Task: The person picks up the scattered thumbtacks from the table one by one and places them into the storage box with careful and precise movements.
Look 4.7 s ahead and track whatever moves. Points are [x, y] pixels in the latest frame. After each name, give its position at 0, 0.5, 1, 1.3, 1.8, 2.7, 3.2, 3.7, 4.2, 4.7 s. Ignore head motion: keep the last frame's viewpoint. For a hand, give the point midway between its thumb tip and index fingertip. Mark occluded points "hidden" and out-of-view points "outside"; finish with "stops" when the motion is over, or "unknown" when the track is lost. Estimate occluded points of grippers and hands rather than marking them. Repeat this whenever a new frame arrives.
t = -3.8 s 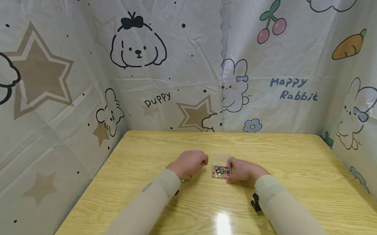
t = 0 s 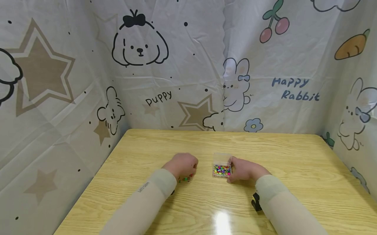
small colored thumbtack: [195, 170] [201, 169] [215, 167] hidden hidden hidden hidden hidden hidden hidden
small colored thumbtack: hidden hidden hidden [179, 167] [179, 167] [179, 167] [179, 167] [182, 167] [183, 166] [206, 165]
left hand: [189, 168] [195, 167] [208, 166] [212, 168] [203, 163] [175, 162] [177, 161] [176, 163] [177, 163] [200, 163]

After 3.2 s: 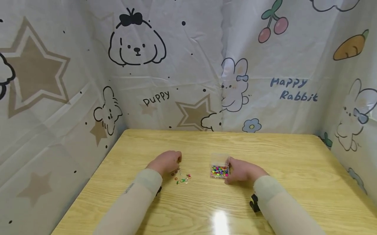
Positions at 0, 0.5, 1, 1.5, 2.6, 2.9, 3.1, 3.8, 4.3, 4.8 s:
small colored thumbtack: [178, 166] [180, 167] [181, 167] [204, 166] hidden hidden hidden hidden hidden hidden
small colored thumbtack: hidden hidden hidden hidden [179, 171] [179, 171] [182, 167] [198, 166] [215, 168] hidden
left hand: [175, 162] [174, 164] [175, 164] [198, 164] [186, 158] [178, 162] [179, 162] [192, 163] [209, 168] [204, 166]

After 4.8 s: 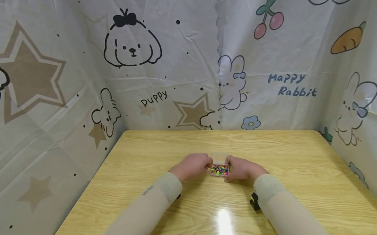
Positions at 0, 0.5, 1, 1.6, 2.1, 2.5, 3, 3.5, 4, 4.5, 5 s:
small colored thumbtack: hidden [180, 171] [180, 168] [194, 166] [213, 167] hidden hidden hidden hidden hidden hidden
small colored thumbtack: hidden hidden hidden hidden hidden hidden hidden [181, 172] [183, 170] [197, 167] [216, 168]
left hand: [203, 165] [180, 162] [176, 164] [189, 164] [207, 166] [211, 168] [204, 166] [181, 165] [178, 166] [192, 165] [209, 168]

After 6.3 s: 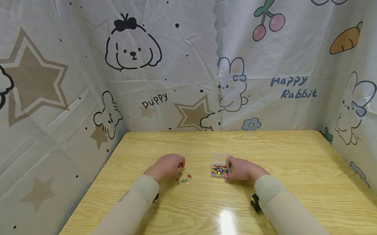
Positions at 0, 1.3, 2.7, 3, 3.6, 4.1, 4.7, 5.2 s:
small colored thumbtack: [180, 173] [203, 169] hidden hidden hidden hidden hidden hidden
small colored thumbtack: hidden hidden hidden hidden [187, 172] [200, 171] [215, 168] hidden
left hand: [179, 166] [198, 167] [188, 166] [180, 168] [181, 169] [194, 168] [210, 168] [211, 169]

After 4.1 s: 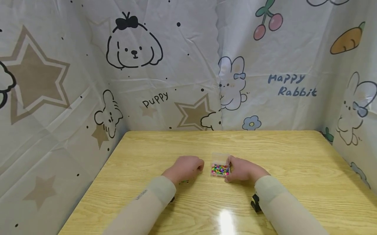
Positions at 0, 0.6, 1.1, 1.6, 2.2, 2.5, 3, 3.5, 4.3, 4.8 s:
small colored thumbtack: [201, 170] [215, 167] hidden hidden hidden hidden hidden hidden hidden hidden
small colored thumbtack: hidden hidden hidden hidden [174, 175] [174, 173] [178, 171] [192, 168] [215, 169] hidden
left hand: [195, 167] [210, 167] [211, 169] [200, 163] [173, 168] [171, 171] [173, 170] [188, 168] [209, 168] [199, 167]

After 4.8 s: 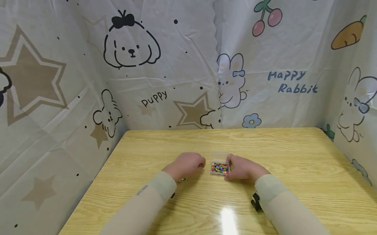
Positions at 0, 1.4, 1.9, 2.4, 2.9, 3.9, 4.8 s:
small colored thumbtack: hidden [196, 168] [214, 167] hidden hidden hidden hidden
small colored thumbtack: hidden hidden hidden hidden hidden [203, 169] [214, 167]
left hand: [198, 166] [190, 166] [207, 166] [205, 166] [189, 168] [196, 166] [207, 168]

